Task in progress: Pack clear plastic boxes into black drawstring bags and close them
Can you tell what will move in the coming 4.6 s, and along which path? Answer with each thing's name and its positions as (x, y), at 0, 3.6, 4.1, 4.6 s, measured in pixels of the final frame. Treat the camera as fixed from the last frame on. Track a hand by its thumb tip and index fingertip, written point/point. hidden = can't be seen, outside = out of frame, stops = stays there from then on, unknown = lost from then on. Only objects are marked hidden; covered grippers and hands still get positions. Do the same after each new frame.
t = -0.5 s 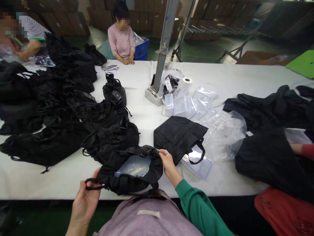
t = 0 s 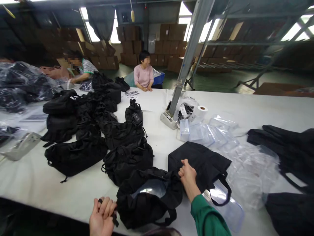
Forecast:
black drawstring bag: (149, 197) (157, 91) stops
black drawstring bag: (129, 161) (124, 134) hidden hidden
left hand: (101, 195)/(102, 208) (108, 145)/(109, 151) (126, 128)/(124, 130) (135, 114)/(131, 113)
right hand: (185, 158)/(182, 162) (136, 138)/(129, 135) unknown

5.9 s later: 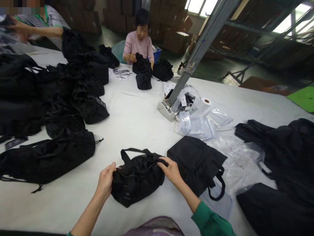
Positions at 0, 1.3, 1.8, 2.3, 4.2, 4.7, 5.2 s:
black drawstring bag with tag: (138, 178) (143, 185) (143, 186) (143, 181) (149, 196) (150, 192) (147, 192)
clear plastic box: hidden hidden (143, 181) (138, 175) (147, 195) (144, 186) (140, 186)
left hand: (116, 162)/(116, 169) (145, 183)/(143, 181) (134, 151)/(131, 159) (139, 153)/(133, 161) (132, 176)/(134, 181) (126, 162)/(125, 166) (125, 194)/(125, 191)
right hand: (158, 161)/(158, 158) (150, 181)/(150, 184) (151, 220)/(157, 221) (136, 181)/(133, 168) (150, 201)/(146, 192) (145, 204)/(140, 185) (145, 200)/(134, 182)

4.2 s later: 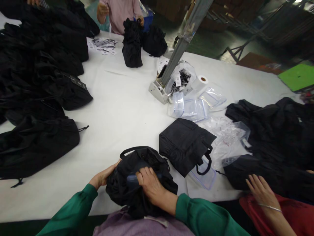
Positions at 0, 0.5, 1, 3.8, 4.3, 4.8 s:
black drawstring bag with tag: (140, 180) (140, 176) (139, 176) (149, 142) (143, 146) (144, 145)
clear plastic box: (137, 180) (136, 171) (131, 171) hidden hidden hidden
left hand: (123, 161)/(126, 166) (116, 149)/(116, 152) (117, 179)/(117, 175) unknown
right hand: (141, 184)/(137, 176) (137, 186)/(131, 169) (138, 182)/(126, 167) (195, 128)/(193, 126) (163, 130)/(167, 126) (157, 124)/(158, 128)

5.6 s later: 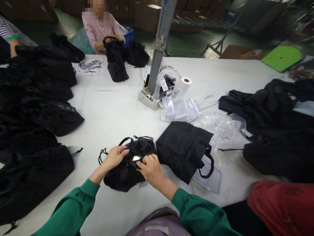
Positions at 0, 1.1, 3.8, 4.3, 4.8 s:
black drawstring bag with tag: (129, 165) (125, 164) (119, 91) stops
black bag with loop handles: (184, 148) (184, 148) (184, 152) (184, 163) (176, 213)
left hand: (129, 150)/(129, 154) (129, 154)/(121, 159) (156, 176)/(155, 173) (191, 176)/(180, 152) (162, 172)/(157, 170)
right hand: (137, 168)/(138, 164) (133, 161)/(131, 162) (214, 162)/(209, 163) (189, 166)/(191, 173) (223, 225)/(205, 211)

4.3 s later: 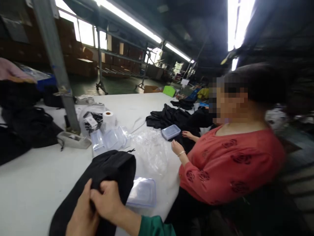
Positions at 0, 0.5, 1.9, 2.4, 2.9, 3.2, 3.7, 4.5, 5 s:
black bag with loop handles: (96, 190) outside outside outside outside outside outside outside outside
clear plastic box with blue seal: (141, 193) (141, 193) (141, 193) (141, 193) (139, 186) (141, 188) (139, 209) outside (51, 230)
left hand: (102, 200)/(92, 180) (53, 221)/(57, 222) unknown
right hand: (96, 191)/(99, 197) (122, 232)/(106, 232) outside outside (140, 206)/(135, 178) (140, 186)/(142, 170) (146, 214)/(139, 197) outside (63, 227)/(66, 191)

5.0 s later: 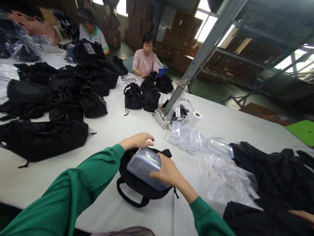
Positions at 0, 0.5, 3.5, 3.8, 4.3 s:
black bag with loop handles: (145, 176) (148, 170) (140, 203) (142, 207) (140, 205)
clear plastic box with blue seal: (147, 168) (140, 161) (136, 192) (143, 195) (143, 195)
left hand: (152, 144)/(151, 145) (143, 174)/(143, 183) (112, 185)/(112, 175) (137, 179)/(140, 172) (141, 233)/outside
right hand: (151, 174)/(157, 154) (144, 165)/(150, 150) (143, 199)/(140, 186) (166, 175)/(161, 165) (150, 171)/(148, 171)

